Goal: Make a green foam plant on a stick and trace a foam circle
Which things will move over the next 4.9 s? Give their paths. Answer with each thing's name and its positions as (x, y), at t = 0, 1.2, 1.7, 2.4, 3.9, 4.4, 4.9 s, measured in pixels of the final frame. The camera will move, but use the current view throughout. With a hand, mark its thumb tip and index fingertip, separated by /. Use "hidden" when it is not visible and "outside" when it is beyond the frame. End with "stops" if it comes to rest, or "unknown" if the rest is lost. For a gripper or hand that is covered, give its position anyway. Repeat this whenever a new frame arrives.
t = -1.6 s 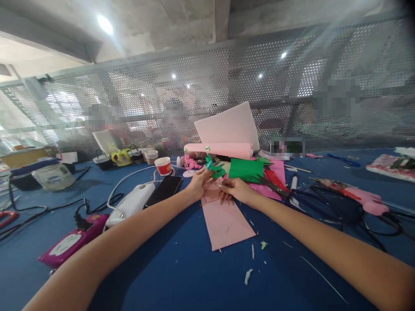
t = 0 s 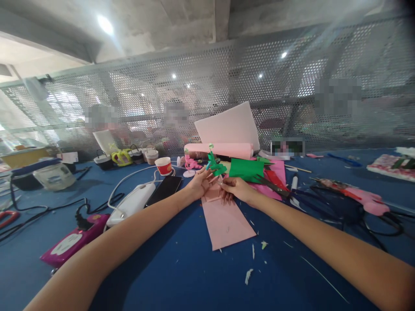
green foam plant on a stick: (216, 166) (214, 169) (216, 170) (215, 168) (216, 165) (211, 163) (206, 161)
left hand: (213, 167)/(212, 162) (216, 172)/(215, 171) (217, 171)/(216, 173) (215, 170)/(217, 170) (225, 179)/(223, 172) unknown
right hand: (216, 185)/(221, 192) (215, 189)/(219, 196) (215, 189)/(217, 196) (215, 187)/(219, 195) (214, 179)/(215, 188) (210, 200)/(214, 182) (202, 208)/(211, 188)

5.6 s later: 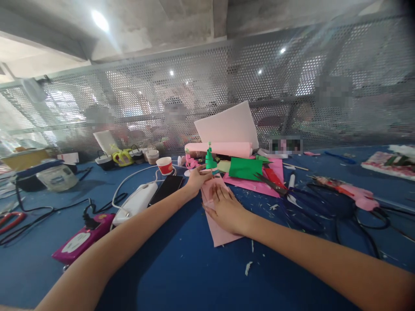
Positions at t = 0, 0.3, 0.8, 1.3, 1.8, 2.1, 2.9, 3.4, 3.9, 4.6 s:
green foam plant on a stick: (210, 161) (212, 162) (210, 162) (208, 159) (198, 156) (192, 166) (188, 174) stops
left hand: (217, 174)/(210, 165) (217, 175)/(210, 166) (216, 175)/(210, 168) (213, 172)/(207, 163) (194, 172)/(198, 160) (185, 180)/(189, 173) (181, 183)/(184, 178) (178, 173)/(175, 170) (202, 171)/(202, 165) (212, 135)/(206, 118)

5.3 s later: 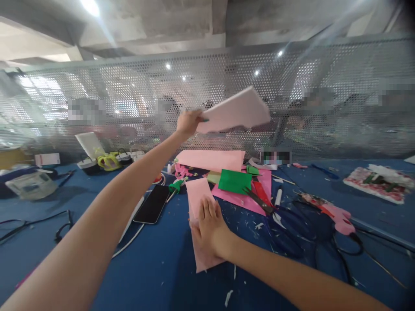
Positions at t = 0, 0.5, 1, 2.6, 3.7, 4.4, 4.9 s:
large white foam sheet: (233, 112) (266, 232) (220, 262) (217, 236) stops
red paper cup: (159, 180) (159, 180) (159, 180) (209, 204) (216, 211) stops
red utility knife: (259, 190) (259, 190) (259, 190) (259, 190) (273, 201) hidden hidden
left hand: (203, 120)/(203, 120) (194, 274)/(224, 257) outside/(204, 287) (214, 216)/(210, 188) (214, 219)/(220, 196) stops

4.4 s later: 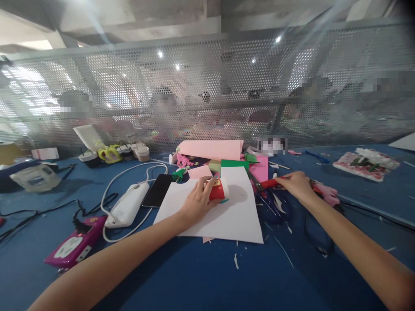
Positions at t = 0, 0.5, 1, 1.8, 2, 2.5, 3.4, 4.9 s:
large white foam sheet: (220, 212) (220, 212) (220, 212) (220, 212) (220, 212) (220, 212) (220, 212) (205, 208)
red paper cup: (219, 190) (218, 192) (217, 190) (215, 192) hidden hidden (209, 183) (167, 171)
white marker pen: hidden hidden hidden (245, 182) (241, 198) (240, 203) (338, 202) (237, 237)
left hand: (219, 198)/(218, 180) (218, 199)/(220, 180) (218, 199)/(218, 181) (221, 201)/(218, 177) (228, 215)/(229, 190) (226, 212)/(226, 197) (217, 200)/(220, 201) (179, 158)/(180, 161)

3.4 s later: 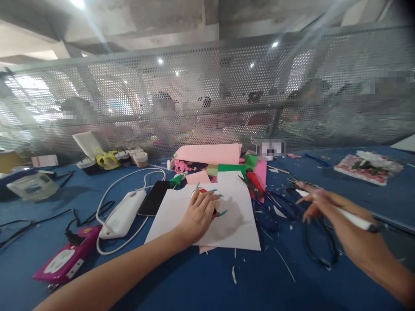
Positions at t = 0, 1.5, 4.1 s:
large white foam sheet: (217, 220) (203, 217) (274, 229)
red paper cup: (204, 194) (172, 178) (177, 193)
white marker pen: (340, 213) (236, 249) (293, 283)
left hand: (214, 209)/(217, 210) (173, 167)/(175, 170) (183, 175)/(183, 183)
right hand: (313, 197)/(305, 203) (242, 267)/(223, 236) (251, 255)/(288, 266)

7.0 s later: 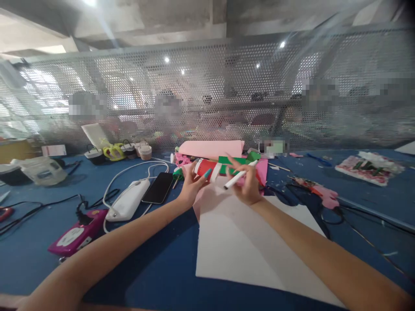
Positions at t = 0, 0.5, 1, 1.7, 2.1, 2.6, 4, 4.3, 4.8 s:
red paper cup: (206, 169) (221, 175) (217, 178) (217, 180) (217, 181) (217, 180) (217, 178) stops
white marker pen: (239, 175) (263, 168) (253, 169) (241, 179) (237, 182) (234, 183) (249, 175) (249, 175) (246, 176)
left hand: (208, 175)/(201, 163) (220, 183)/(219, 162) (213, 179)/(220, 167) (216, 184)/(220, 167) (217, 185)/(220, 168) (216, 184)/(220, 168) (216, 182)/(216, 165) (218, 183)/(218, 165) (221, 186)/(220, 165)
right hand: (227, 176)/(236, 173) (259, 159)/(250, 162) (250, 162)/(245, 168) (232, 174)/(239, 182) (229, 177)/(237, 185) (227, 180)/(237, 187) (246, 166)/(249, 176) (245, 166)/(248, 177) (242, 168)/(246, 178)

